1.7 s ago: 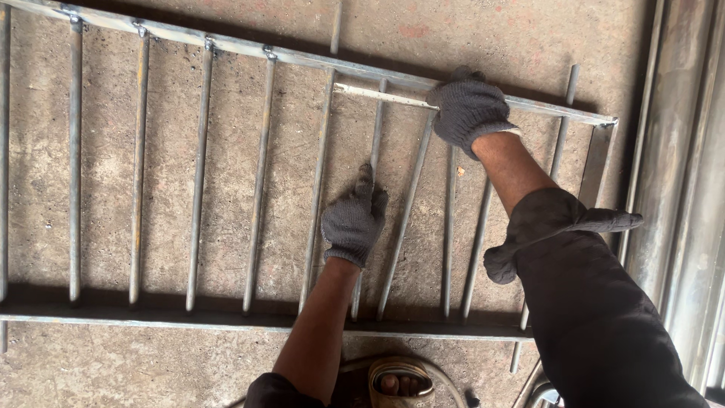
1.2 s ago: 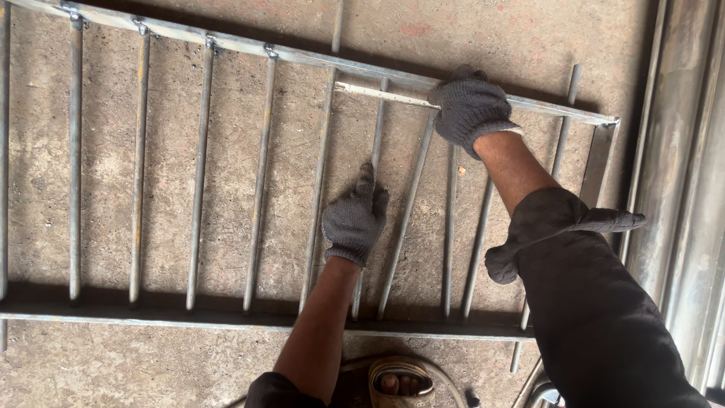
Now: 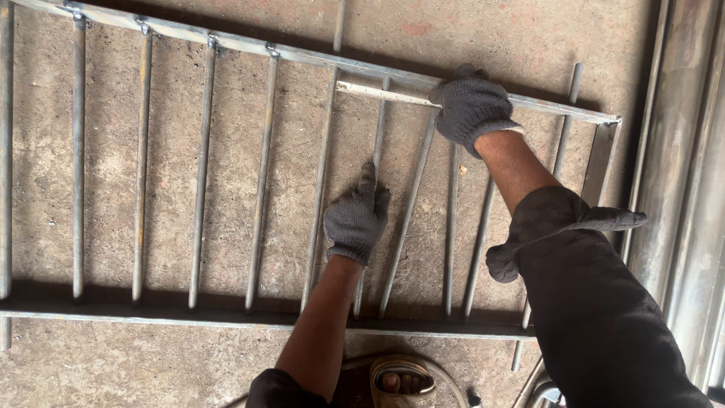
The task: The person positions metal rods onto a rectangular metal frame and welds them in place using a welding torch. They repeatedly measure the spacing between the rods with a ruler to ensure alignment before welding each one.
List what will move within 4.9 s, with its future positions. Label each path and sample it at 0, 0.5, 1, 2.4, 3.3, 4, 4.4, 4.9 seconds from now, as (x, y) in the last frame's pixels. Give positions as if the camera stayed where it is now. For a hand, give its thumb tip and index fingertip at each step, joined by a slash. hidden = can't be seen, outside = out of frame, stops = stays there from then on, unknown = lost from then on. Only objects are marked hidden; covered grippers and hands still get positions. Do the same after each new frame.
tape measure: (441, 100) (441, 101) (441, 100) (479, 358) stops
welding electrode holder with cable: hidden hidden hidden (600, 400) hidden (476, 153) (439, 121) (447, 115)
short metal rod: (372, 198) (372, 198) (371, 198) (374, 185) (368, 192) (366, 184) (372, 204) (375, 198)
left hand: (385, 194)/(369, 164) (384, 192)/(368, 162) (385, 193)/(368, 164) (390, 177)/(369, 151) (380, 186)/(362, 155) (377, 185)/(360, 155) (385, 188)/(372, 157) (385, 190)/(373, 160)
right hand: (443, 118)/(436, 100) (444, 120)/(434, 101) (444, 120)/(435, 100) (536, 367)/(536, 353) (611, 351)/(606, 336) (495, 140)/(494, 136) (461, 134)/(457, 90) (473, 135)/(460, 90)

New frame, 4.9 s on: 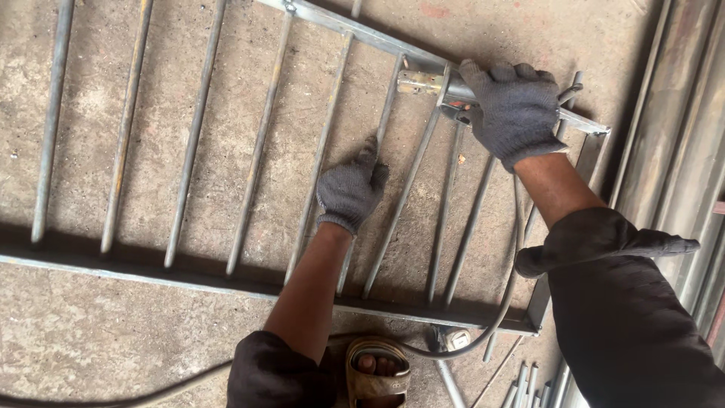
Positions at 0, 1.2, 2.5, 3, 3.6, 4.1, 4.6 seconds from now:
left hand: (380, 165)/(371, 134) (381, 164)/(370, 136) (382, 170)/(372, 140) (379, 171)/(370, 144) stops
right hand: (474, 114)/(469, 68) (455, 110)/(463, 93) (474, 115)/(476, 75) (470, 112)/(475, 80) (468, 106)/(477, 87) (464, 111)/(463, 73) (468, 110)/(471, 76)

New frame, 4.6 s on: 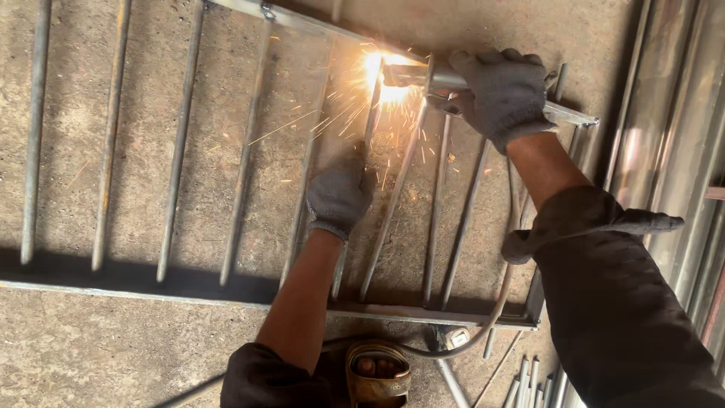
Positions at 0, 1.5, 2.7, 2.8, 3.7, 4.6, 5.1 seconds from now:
welding electrode holder with cable: (442, 78) (539, 120) (530, 261) (526, 256) (487, 228) (476, 239) (449, 271)
short metal rod: (359, 181) (348, 182) (344, 167) (341, 168) (349, 170) stops
long metal rod: (314, 138) (314, 138) (314, 138) (314, 138) (298, 158) stops
left hand: (370, 170)/(361, 143) (364, 168)/(347, 134) (356, 195)/(338, 154) (354, 204)/(330, 156) (347, 249)/(331, 205) (458, 267)/(442, 222) (463, 276)/(471, 274)
right hand: (456, 98)/(457, 63) (570, 119)/(542, 116) (543, 275)/(523, 253) (539, 271)/(518, 254) (497, 247)/(482, 223) (492, 260)/(471, 239) (435, 314)/(466, 245)

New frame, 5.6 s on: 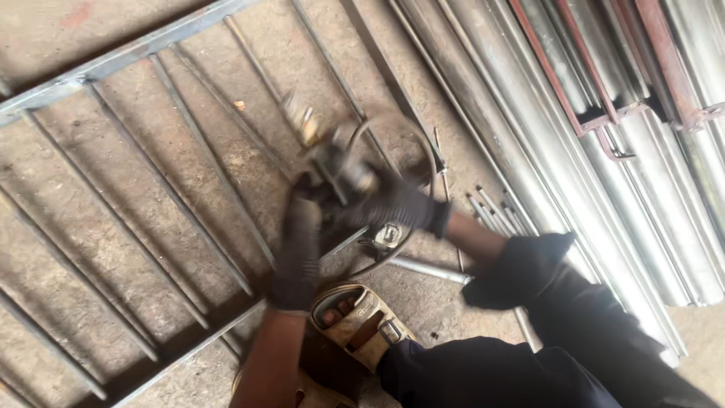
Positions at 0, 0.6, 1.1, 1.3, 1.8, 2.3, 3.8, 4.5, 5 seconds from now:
welding electrode holder with cable: (335, 168) (293, 195) (297, 183) (303, 178) (301, 178) (308, 165) (365, 150) (391, 157) (399, 222)
thin welding electrode: (447, 198) (446, 189) (446, 184) (442, 188) (450, 162) (376, 155) (46, 190) (109, 144) (215, 127)
left hand: (307, 202)/(314, 172) (270, 192)/(283, 173) (272, 180)/(294, 168) (281, 178)/(308, 167) (284, 171)/(319, 166) (287, 174)/(316, 161) (106, 140)/(66, 151) (153, 161)/(55, 139) (186, 135)/(134, 152)
right hand: (350, 214)/(355, 157) (438, 195)/(449, 206) (437, 195)/(447, 205) (433, 196)/(441, 199) (443, 185)/(447, 189) (356, 184)/(346, 170) (404, 227)/(386, 154) (426, 227)/(390, 149) (397, 273)/(384, 206)

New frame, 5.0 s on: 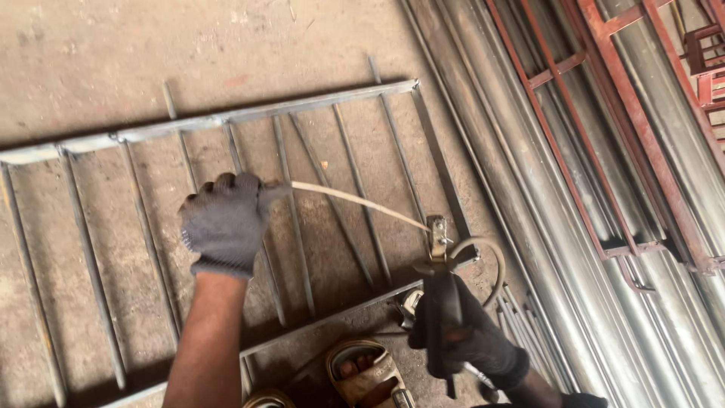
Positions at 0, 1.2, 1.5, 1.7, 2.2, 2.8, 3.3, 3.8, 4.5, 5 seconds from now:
welding electrode holder with cable: (441, 292) (495, 176) (493, 196) (485, 189) (471, 208) (467, 207) (470, 208) (480, 191) (483, 203) (401, 95)
thin welding electrode: (312, 188) (404, 141) (423, 131) (431, 123) (423, 143) (424, 145) (414, 137) (429, 135) (423, 141) (341, 46)
long metal rod: (210, 238) (210, 238) (210, 238) (210, 238) (210, 238) (209, 229) (192, 234) (194, 231) (197, 235) (199, 245)
left hand: (289, 191)/(247, 197) (285, 194)/(248, 175) (293, 209)/(254, 183) (290, 213)/(256, 190) (194, 219)/(168, 210) (222, 227)/(196, 226) (229, 242)/(201, 224) (234, 244)/(203, 213) (237, 249)/(204, 224) (238, 256)/(203, 238)
right hand: (433, 342)/(429, 275) (465, 192)/(494, 175) (474, 213)/(492, 186) (479, 217)/(506, 191) (454, 235)/(470, 206) (446, 227)/(464, 190) (447, 232)/(471, 204) (460, 209)/(483, 199) (458, 214)/(483, 208) (388, 119)/(409, 80)

